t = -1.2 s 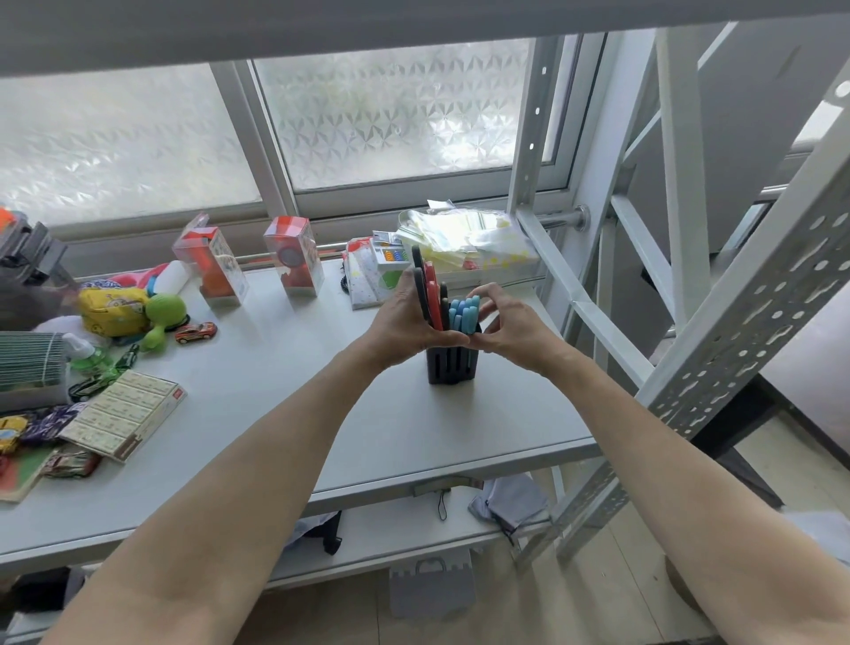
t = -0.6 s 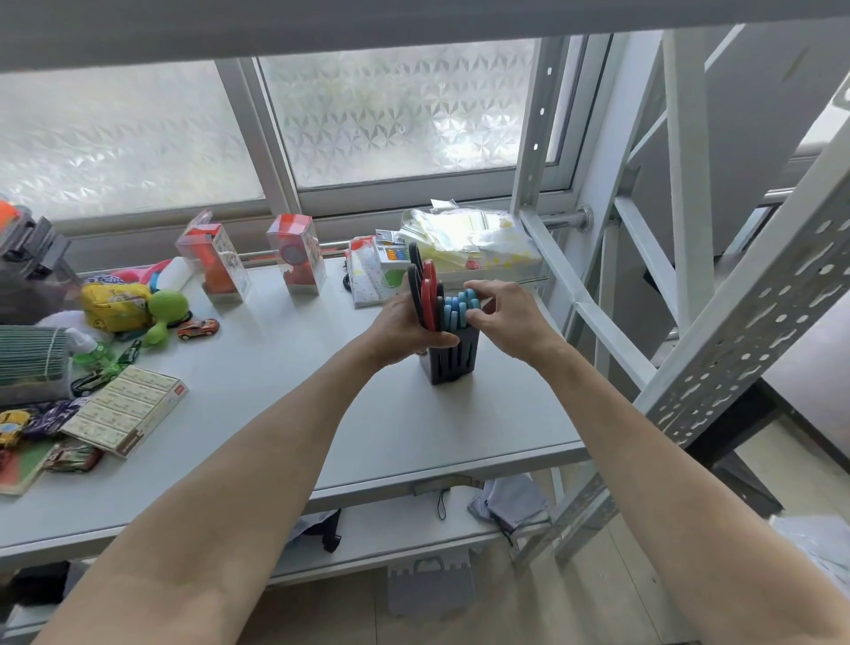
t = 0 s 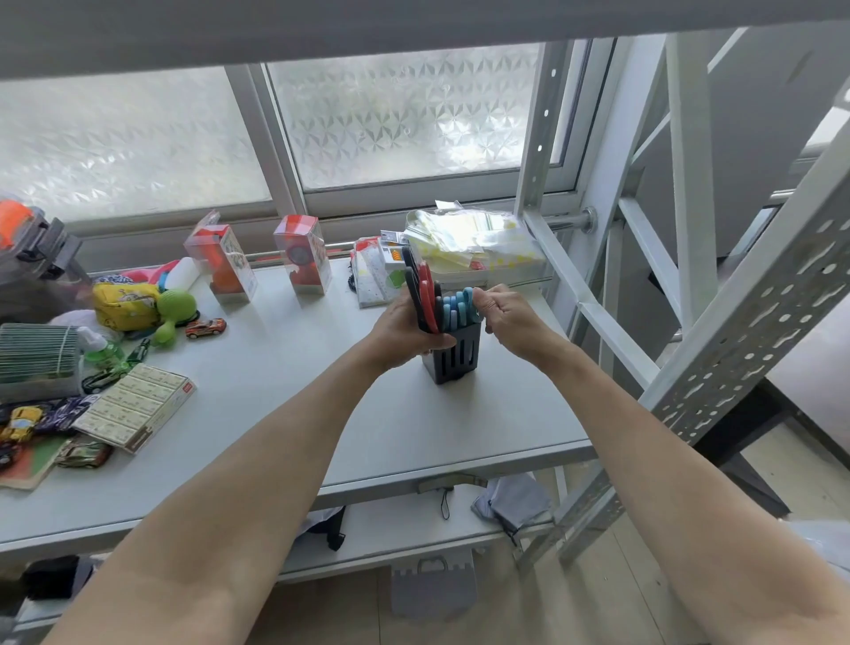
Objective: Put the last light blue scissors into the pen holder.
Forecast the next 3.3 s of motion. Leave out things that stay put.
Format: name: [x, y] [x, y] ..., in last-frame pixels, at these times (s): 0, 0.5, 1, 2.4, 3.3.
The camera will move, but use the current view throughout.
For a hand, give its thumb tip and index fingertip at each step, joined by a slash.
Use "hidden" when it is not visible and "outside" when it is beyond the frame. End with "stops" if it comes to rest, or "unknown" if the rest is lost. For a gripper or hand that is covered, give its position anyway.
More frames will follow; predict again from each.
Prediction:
left hand: [453, 346]/[442, 306] [461, 347]/[450, 304] [456, 340]/[444, 305] [451, 320]/[413, 238] [442, 373]/[405, 339]
right hand: [471, 293]/[470, 327] [464, 302]/[461, 296] [467, 303]/[459, 295] [462, 371]/[457, 324] [464, 370]/[456, 331]

